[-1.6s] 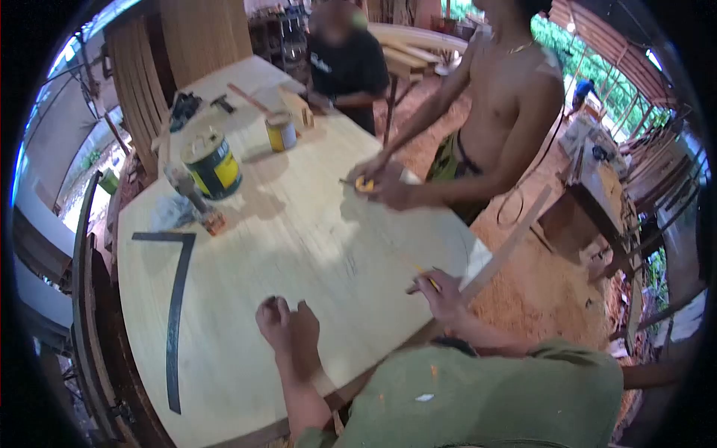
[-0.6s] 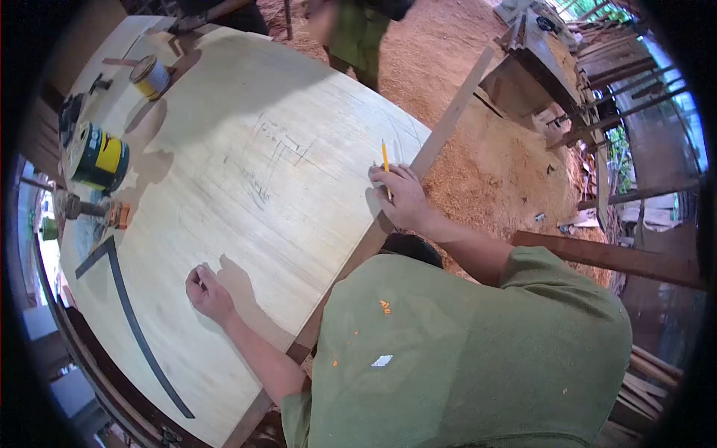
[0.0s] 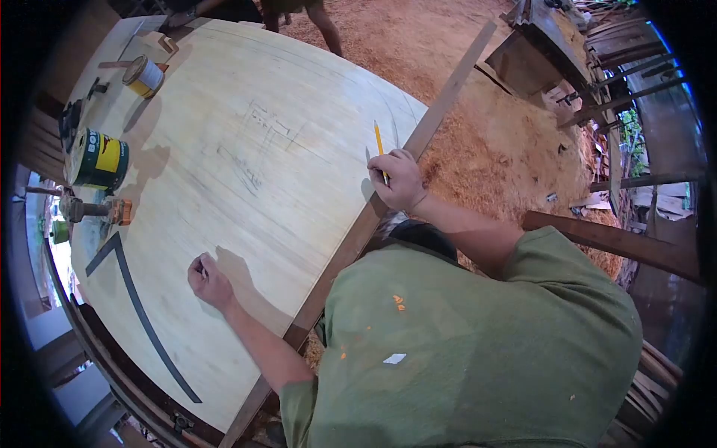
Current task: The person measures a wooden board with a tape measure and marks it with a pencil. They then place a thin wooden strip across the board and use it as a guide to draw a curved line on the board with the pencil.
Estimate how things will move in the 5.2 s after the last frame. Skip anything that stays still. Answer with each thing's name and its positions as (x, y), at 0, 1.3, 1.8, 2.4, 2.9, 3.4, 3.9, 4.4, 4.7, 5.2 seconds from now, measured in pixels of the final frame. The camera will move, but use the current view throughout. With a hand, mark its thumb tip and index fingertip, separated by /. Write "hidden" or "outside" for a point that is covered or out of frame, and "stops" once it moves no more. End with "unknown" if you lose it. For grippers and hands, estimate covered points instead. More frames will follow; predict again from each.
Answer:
long thin wooden strip: (364, 227) (368, 223) (375, 215) (379, 210) (354, 243) (325, 293) (313, 308) stops
left hand: (202, 256)/(203, 257) (333, 297)/(319, 294) (244, 394)/(251, 386) (243, 397)/(246, 389) (246, 390)/(249, 387) (249, 384)/(254, 389) stops
right hand: (375, 174)/(374, 168) (452, 91)/(457, 94) (452, 102)/(442, 104) (447, 100)/(440, 102) (450, 100)/(441, 106) (444, 93)/(448, 94) (429, 85)/(446, 102) (432, 83)/(447, 96) stops

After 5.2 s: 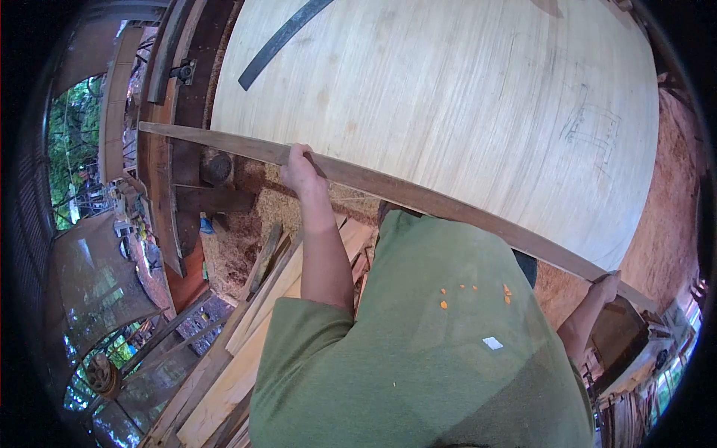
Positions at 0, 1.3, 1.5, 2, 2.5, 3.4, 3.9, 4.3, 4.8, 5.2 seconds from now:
yellow pencil: hidden hidden hidden hidden hidden hidden hidden (533, 162) (288, 135) (270, 133)
long thin wooden strip: (454, 209) (536, 244) (535, 244) (534, 243) (534, 243) (535, 243) (512, 238) (447, 207) (404, 192) (395, 200)
left hand: (305, 146)/(297, 150) (302, 139)/(302, 143) (301, 139)/(301, 142) (302, 138)/(300, 143) (303, 137)/(300, 141) (301, 138)/(301, 143) (304, 139)/(306, 144) (357, 171)/(355, 169) (371, 177)/(374, 171) (376, 181)/(378, 182)
right hand: (619, 270)/(609, 279) (615, 270)/(614, 276) (614, 271)/(613, 277) (614, 271)/(613, 276) (614, 270)/(613, 277) (616, 270)/(613, 275) (613, 324)/(610, 317) (547, 175)/(535, 155) (285, 139)/(285, 133) (263, 138)/(267, 133)

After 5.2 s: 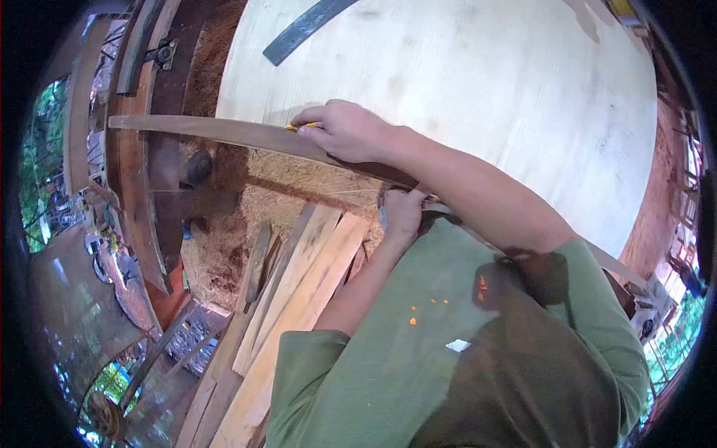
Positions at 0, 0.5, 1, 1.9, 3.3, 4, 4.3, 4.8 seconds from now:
yellow pencil: (309, 125) (507, 188) (590, 240) (611, 249) (622, 259) (613, 282) (609, 292) (602, 308)
long thin wooden strip: (450, 204) (471, 205) (471, 205) (471, 205) (471, 205) (471, 205) (479, 193) (534, 164)
left hand: (429, 184)/(429, 184) (427, 175)/(417, 168) (408, 166)/(405, 166) (555, 200)/(545, 175) (548, 196)/(538, 171) (548, 198)/(536, 172) (548, 207)/(544, 177) (539, 198)/(552, 183)
right hand: (303, 132)/(301, 125) (509, 194)/(496, 189) (593, 245)/(585, 238) (610, 250)/(606, 246) (623, 259)/(618, 257) (620, 262)/(618, 262) (612, 258)/(609, 258) (607, 304)/(608, 299)

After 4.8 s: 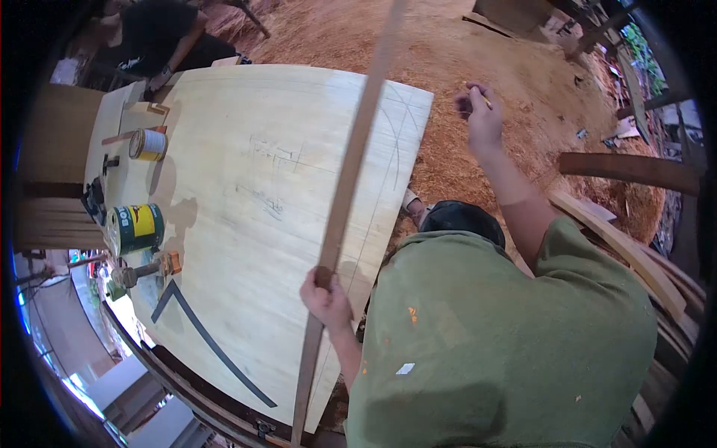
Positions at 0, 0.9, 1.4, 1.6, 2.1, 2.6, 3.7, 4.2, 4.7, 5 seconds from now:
yellow pencil: (482, 97) (514, 79) (455, 86) hidden hidden hidden hidden hidden hidden hidden
long thin wooden strip: (345, 190) (266, 168) stops
left hand: (336, 277)/(317, 270) (299, 298)/(301, 317) (325, 320)/(329, 329) (324, 316)/(327, 327) (329, 294)/(334, 314) (331, 287)/(336, 312) (328, 287)/(342, 321) (327, 287)/(343, 318) (328, 288)/(336, 312) (330, 301)/(336, 330)
right hand: (474, 88)/(467, 85) (507, 73)/(500, 74) (448, 88)/(442, 88) (406, 79)/(401, 84) (400, 82)/(402, 93) (399, 83)/(398, 92) (402, 82)/(400, 92) (402, 81)/(402, 91) (398, 84)/(397, 95) (397, 88)/(401, 96)

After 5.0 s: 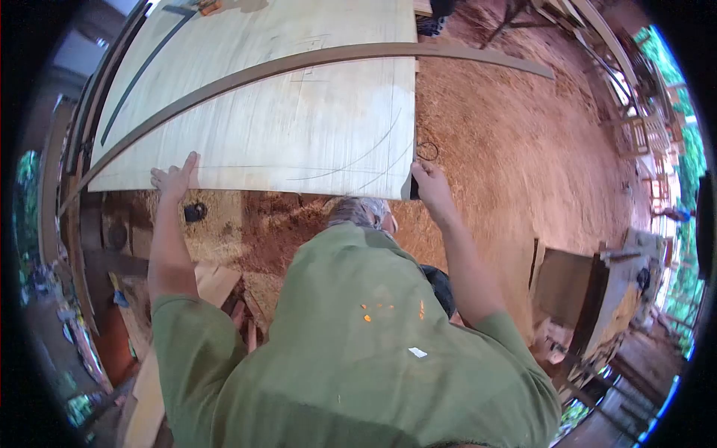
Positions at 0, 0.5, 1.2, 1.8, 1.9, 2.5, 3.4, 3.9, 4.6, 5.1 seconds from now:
yellow pencil: hidden (473, 80) outside outside stops
left hand: (191, 157)/(172, 174) (214, 161)/(200, 174) (398, 194)/(386, 209) (409, 161)/(397, 191) (408, 163)/(407, 185) (422, 165)/(419, 180) (416, 162)/(407, 206) (414, 160)/(410, 205) stops
right hand: (413, 162)/(408, 170) (464, 84)/(462, 90) outside outside stops

